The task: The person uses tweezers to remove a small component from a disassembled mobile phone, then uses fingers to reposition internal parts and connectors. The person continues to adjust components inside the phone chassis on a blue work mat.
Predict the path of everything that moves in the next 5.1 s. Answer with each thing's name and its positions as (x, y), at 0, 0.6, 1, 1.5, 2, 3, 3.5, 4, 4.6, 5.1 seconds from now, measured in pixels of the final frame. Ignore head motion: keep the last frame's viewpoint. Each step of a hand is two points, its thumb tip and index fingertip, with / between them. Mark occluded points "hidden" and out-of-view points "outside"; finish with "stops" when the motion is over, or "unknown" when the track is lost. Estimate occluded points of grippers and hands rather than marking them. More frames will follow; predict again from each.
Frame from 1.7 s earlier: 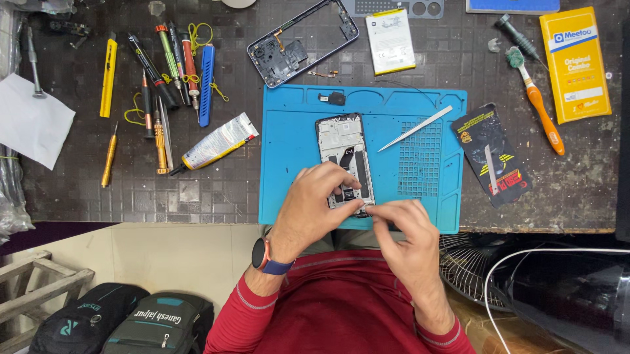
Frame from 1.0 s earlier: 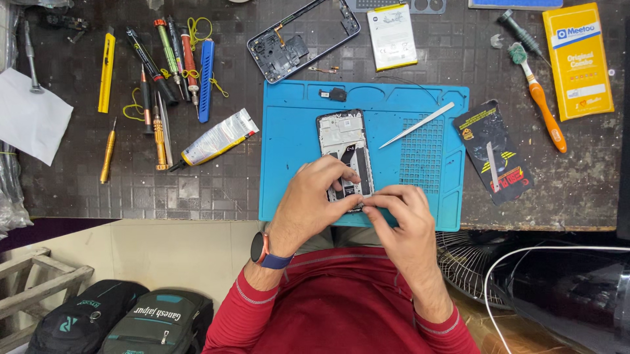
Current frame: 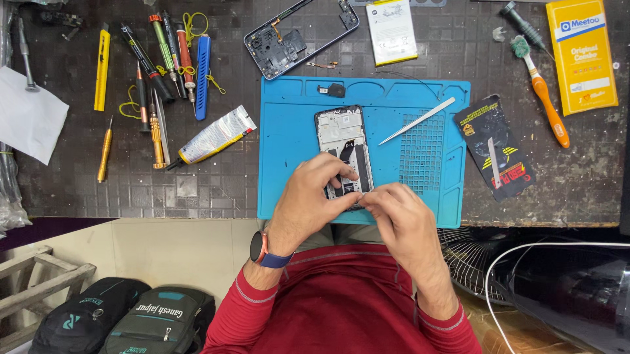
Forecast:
left hand: (359, 197)/(353, 176) (358, 196)/(353, 177) (358, 196)/(352, 176) (354, 203)/(351, 187) (355, 201)/(353, 186) (354, 203)/(351, 189) (338, 200)/(347, 189) (355, 218)/(349, 190) (347, 209)/(341, 191) (357, 215)/(346, 191)
right hand: (371, 205)/(366, 198) (371, 207)/(365, 198) (370, 208)/(365, 198) (369, 203)/(368, 185) (368, 202)/(366, 194) (380, 218)/(368, 197) (382, 222)/(366, 200) (384, 219)/(375, 196) (368, 215)/(382, 192) (374, 204)/(382, 188)

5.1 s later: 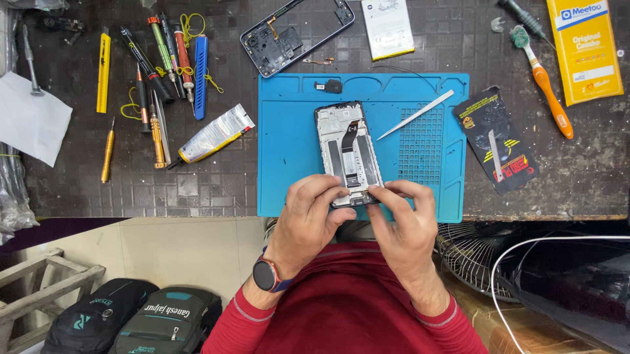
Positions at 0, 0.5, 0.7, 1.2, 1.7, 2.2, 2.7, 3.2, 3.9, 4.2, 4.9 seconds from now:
opened phone chassis: (348, 154) (362, 168) (361, 192) (360, 205) (372, 203) (385, 196) (382, 200) (394, 180) (363, 162) (364, 165) (356, 173)
left hand: (354, 214)/(342, 190) (356, 201)/(336, 177) (337, 195)/(297, 165) (336, 209)/(299, 193) (334, 181)/(333, 164) (378, 224)/(359, 189) (375, 229)/(360, 212) (319, 190)/(337, 175) (320, 165)/(333, 160) (314, 151)/(335, 155) (292, 156)/(316, 150)
right hand: (371, 203)/(378, 186) (405, 189)/(416, 191) (407, 201)/(427, 199) (398, 215)/(420, 205) (408, 251)/(426, 235) (407, 221)/(425, 212) (379, 209)/(397, 197) (381, 206)/(373, 205) (368, 207)/(375, 202) (397, 193)/(406, 191) (401, 198)/(414, 192)

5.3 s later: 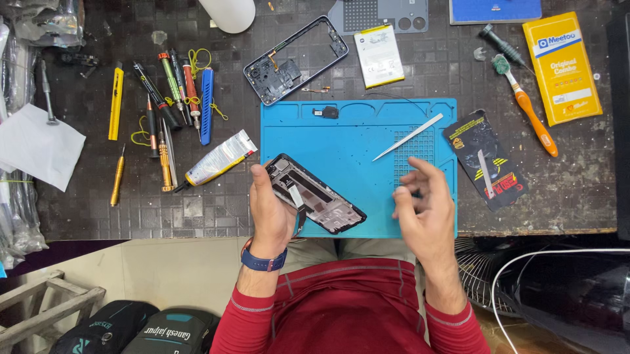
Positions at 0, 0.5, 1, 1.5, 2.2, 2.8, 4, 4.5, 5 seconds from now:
opened phone chassis: (315, 195) (317, 187) (322, 187) (324, 188) (325, 188) (326, 191) (342, 186) (337, 183) (333, 195)
metal tweezers: (409, 137) (410, 141) (445, 140) (464, 144) (459, 144) (451, 144) stops
left hand: (254, 170)/(287, 162) (300, 172)/(298, 166) (315, 180)/(304, 156) (325, 189)/(308, 156) (328, 177)/(310, 159) (324, 180)/(310, 164) (356, 205)/(390, 191) (342, 194)/(370, 169) (345, 205)/(357, 186)
right hand: (402, 190)/(412, 163) (376, 164)/(379, 157) (444, 151)/(450, 149) (481, 180)/(485, 172) (476, 181)/(477, 173) (466, 178)/(476, 170) (467, 177)/(481, 168) (465, 176)/(475, 168) (462, 176)/(473, 168)

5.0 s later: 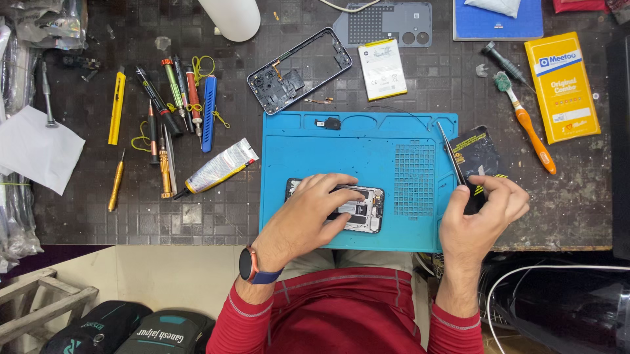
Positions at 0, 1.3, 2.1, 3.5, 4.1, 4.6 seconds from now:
thin black antenna cable: (407, 112) (407, 112) (407, 112) (402, 112) (400, 116) (386, 210)
left hand: (347, 218)/(359, 198) (352, 215)/(353, 204) (348, 220)/(350, 200) (350, 218)/(351, 197) (353, 217)/(352, 200) (349, 215)/(345, 194)
right hand: (464, 191)/(474, 185) (414, 114)/(422, 111) (412, 113)/(421, 106) (418, 122)/(422, 113) (419, 128)/(417, 118) (395, 210)/(394, 205)

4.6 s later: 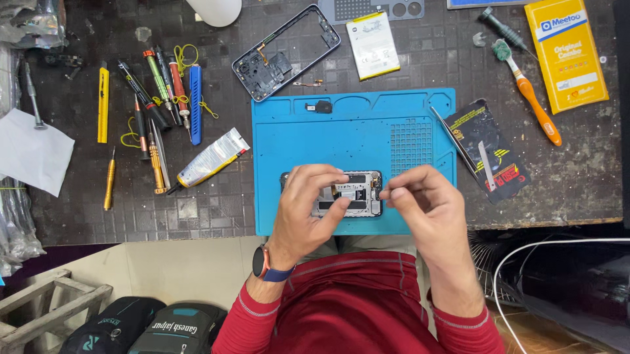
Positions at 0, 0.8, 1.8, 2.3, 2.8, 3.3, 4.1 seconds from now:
thin black antenna cable: (386, 191) (387, 217) (395, 225) (365, 206) (353, 188) (380, 185) (345, 172)
left hand: (348, 198)/(342, 177) (363, 235)/(355, 221) (356, 230)/(351, 221) (330, 207)/(324, 205) (319, 195)/(315, 176) (373, 194)/(378, 182) (361, 172)/(359, 168)
right hand: (396, 190)/(395, 184) (368, 224)/(368, 220) (374, 230)/(374, 227) (401, 202)/(408, 201) (384, 197)/(391, 193) (388, 192)/(396, 190) (399, 187)/(406, 181)

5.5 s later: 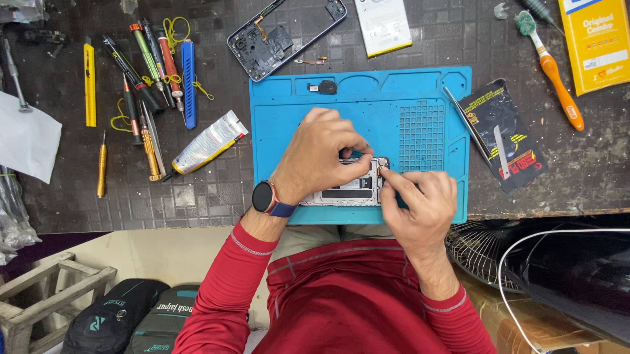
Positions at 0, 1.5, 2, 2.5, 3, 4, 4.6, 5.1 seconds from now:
left hand: (367, 159)/(363, 157) (365, 162)/(361, 159) (366, 163)/(362, 160) (367, 162)/(362, 160) (368, 161)/(363, 159) (367, 162)/(362, 159) (377, 170)/(378, 160) (378, 170)/(378, 163)
right hand: (388, 183)/(385, 172) (395, 178)/(392, 171) (395, 178)/(392, 171) (395, 178)/(392, 171) (394, 182)/(391, 174) (385, 182)/(383, 172) (391, 180)/(386, 172) (401, 179)/(397, 172)

